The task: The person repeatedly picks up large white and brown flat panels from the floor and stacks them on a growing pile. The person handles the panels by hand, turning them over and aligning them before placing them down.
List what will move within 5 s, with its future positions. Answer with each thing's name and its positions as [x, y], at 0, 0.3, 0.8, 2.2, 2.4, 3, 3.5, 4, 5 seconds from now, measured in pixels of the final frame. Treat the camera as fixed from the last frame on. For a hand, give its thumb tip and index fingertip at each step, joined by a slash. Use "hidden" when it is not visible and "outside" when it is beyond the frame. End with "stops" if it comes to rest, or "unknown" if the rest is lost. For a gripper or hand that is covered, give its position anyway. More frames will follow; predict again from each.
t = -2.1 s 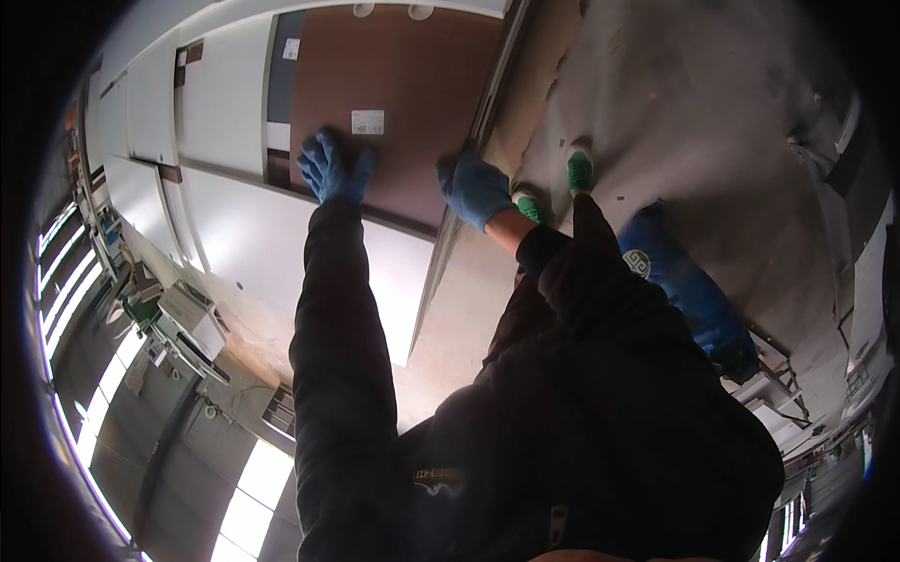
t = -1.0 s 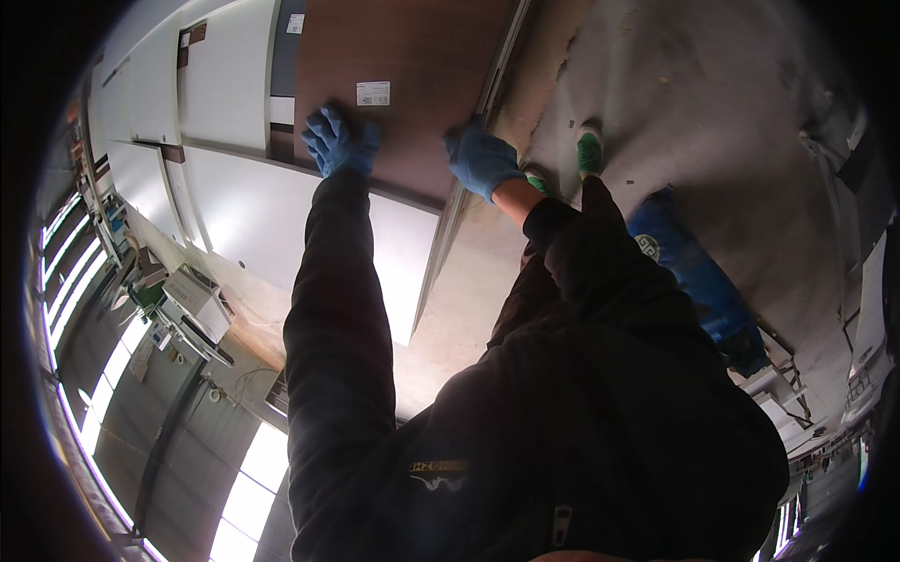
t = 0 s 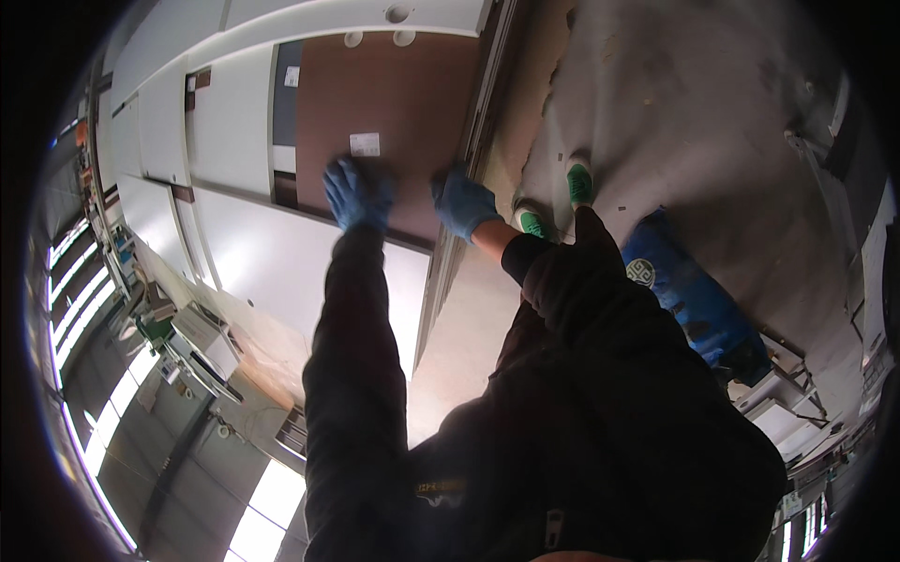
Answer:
brown panel with hinge holes: [385, 133] [383, 134] [379, 134] [368, 123] stops
left hand: [390, 180]/[340, 158] [402, 188]/[350, 164] [403, 189]/[351, 165] [444, 190]/[388, 154] [442, 174]/[385, 139] [552, 252]/[544, 214] [528, 327]/[526, 314] [553, 355]/[548, 333] [489, 316]/[481, 308]
right hand: [433, 183]/[460, 171] [430, 186]/[465, 167] [431, 188]/[449, 181] [555, 265]/[558, 262] [554, 318]/[558, 313] [573, 383]/[575, 375] [561, 419]/[565, 410] [572, 397]/[578, 391] [567, 375]/[578, 368]

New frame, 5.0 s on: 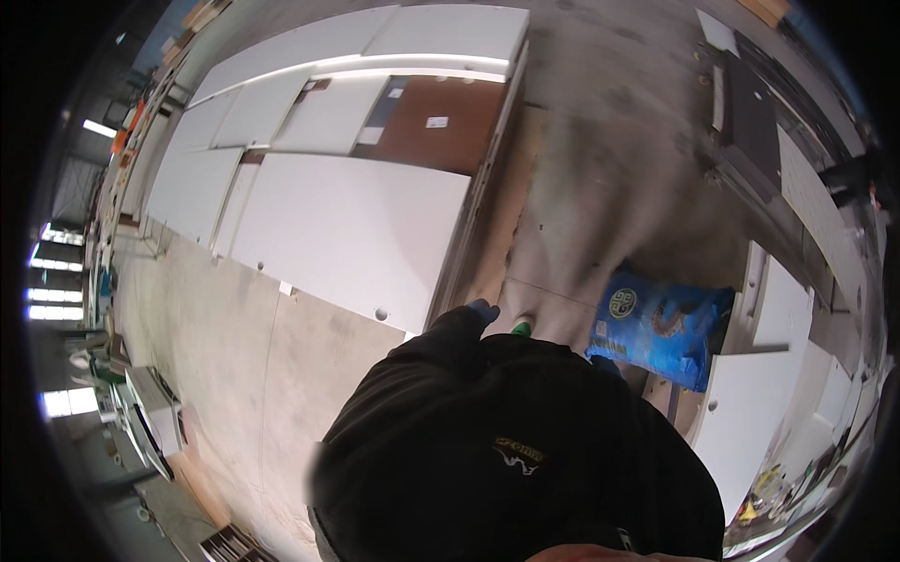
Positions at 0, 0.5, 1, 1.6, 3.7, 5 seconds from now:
white panel with two hinge holes: [741, 429] [741, 429] [741, 429] [726, 438] [564, 200] [469, 122]
left hand: [496, 311]/[486, 313] [536, 318]/[525, 314] [687, 325]/[685, 321] [716, 335]/[720, 330] [426, 171]/[426, 193] [378, 142]/[375, 152]
right hand: [582, 361]/[591, 360] [613, 383]/[622, 372] [698, 505]/[707, 502] [685, 520]/[678, 530] [707, 287]/[699, 286] [596, 158]/[596, 171]

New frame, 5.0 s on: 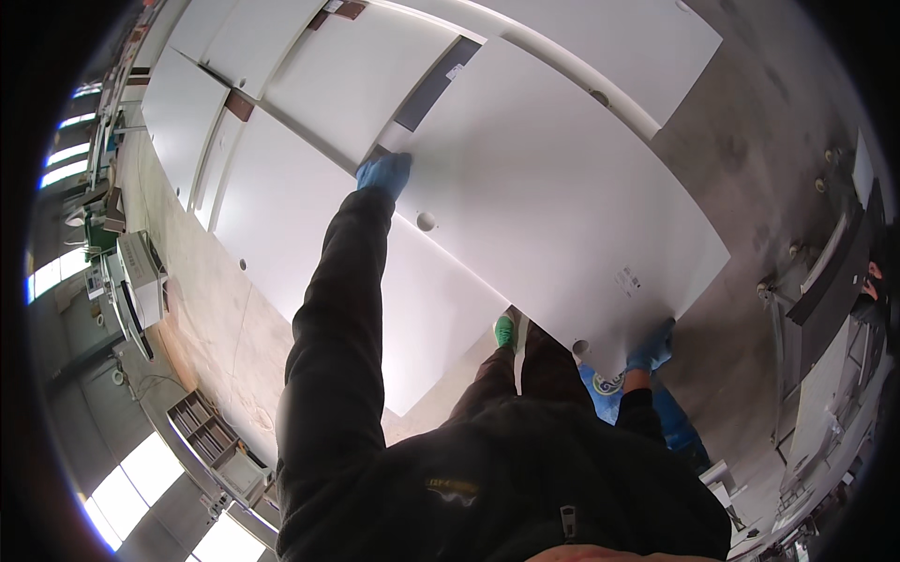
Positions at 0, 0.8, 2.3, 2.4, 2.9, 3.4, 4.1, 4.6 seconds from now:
white panel with two hinge holes: [555, 197] [547, 200] [532, 342] [557, 354] [605, 480] [566, 501] [577, 509] [543, 551]
left hand: [411, 157]/[405, 163] [399, 156]/[397, 167] [347, 317]/[362, 324] [373, 316]/[390, 322] [582, 411]/[579, 397] [540, 461]/[524, 442] [542, 466]/[538, 450] [586, 548]/[584, 530]
right hand: [671, 317]/[662, 317] [664, 318]/[656, 318] [644, 438]/[641, 429] [638, 461]/[634, 453] [572, 555]/[568, 549] [553, 557]/[554, 552] outside outside

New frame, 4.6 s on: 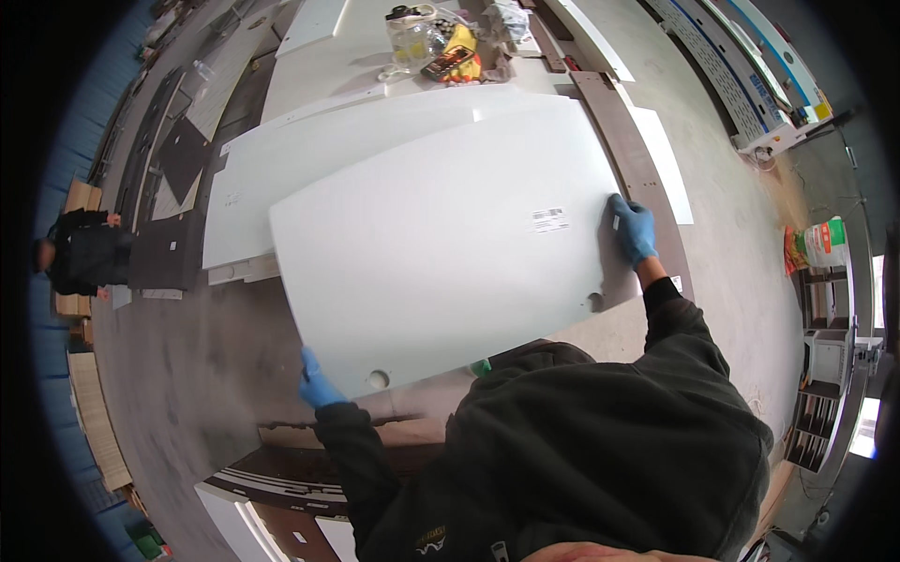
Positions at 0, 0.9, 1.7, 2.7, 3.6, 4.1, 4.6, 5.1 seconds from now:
white panel with two hinge holes: [450, 246] [585, 187] [558, 194] [490, 159] [490, 159] [490, 159] [490, 159] hidden
long plain white panel: [288, 162] [288, 162] [343, 201] [301, 200] [286, 227] [281, 221] [215, 274] [257, 459]
left hand: [304, 348]/[320, 348] [486, 212]/[475, 228] [378, 238]/[360, 261] [302, 237]/[309, 251] [274, 268]/[275, 275] [262, 290]/[265, 289] [237, 356]/[252, 351] [299, 517]/[304, 503]
right hand: [615, 197]/[612, 216] [701, 199]/[698, 217] [694, 175]/[690, 194] [486, 116]/[491, 95] [325, 171]/[342, 161] [318, 163]/[342, 165] [263, 213]/[283, 213] [234, 401]/[242, 389]

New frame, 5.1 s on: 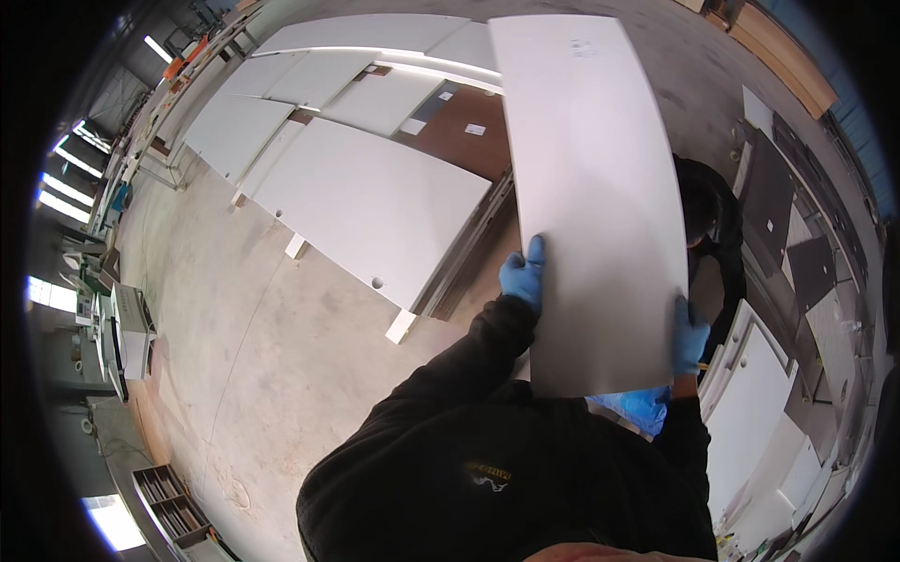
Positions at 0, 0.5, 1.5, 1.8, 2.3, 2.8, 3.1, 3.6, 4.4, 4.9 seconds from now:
long plain white panel: [598, 204] [460, 160] [429, 121] [423, 122] [428, 126] [431, 125] [429, 123] [426, 123] [442, 127] [446, 134]
left hand: [538, 240]/[544, 254] [446, 205]/[458, 216] [410, 149]/[425, 163] [404, 151]/[415, 168] [414, 152]/[421, 174] [425, 152]/[430, 171] [446, 138]/[437, 151] [453, 164]/[427, 155] stops
right hand: [682, 299]/[679, 305] [565, 172]/[575, 185] [484, 105]/[495, 113] [478, 105]/[490, 112] [487, 110]/[500, 116] [497, 111]/[506, 116] [497, 112]/[506, 116] [494, 116]/[503, 117] [526, 151]/[543, 142] [507, 167]/[517, 171]

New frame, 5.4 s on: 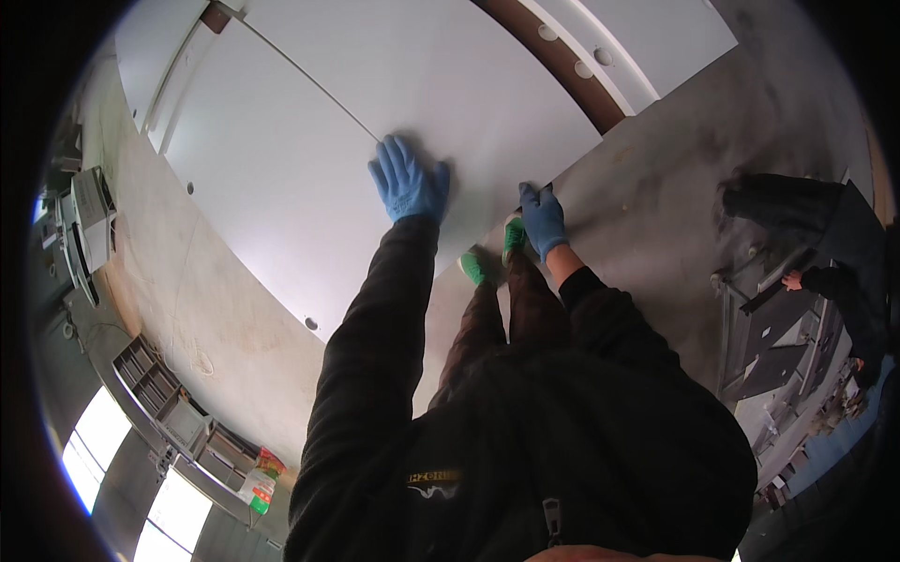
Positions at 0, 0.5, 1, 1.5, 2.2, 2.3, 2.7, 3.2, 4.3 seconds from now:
long plain white panel: [433, 84] [410, 77] [402, 60] [395, 55] [371, 44] [379, 48] [379, 44] stops
left hand: [443, 166]/[397, 139] [445, 167]/[398, 140] [403, 112]/[363, 92] [396, 104]/[355, 83] stops
right hand: [523, 181]/[531, 186] [552, 157]/[555, 168] [550, 150]/[564, 158] [364, 26]/outside outside outside outside outside outside

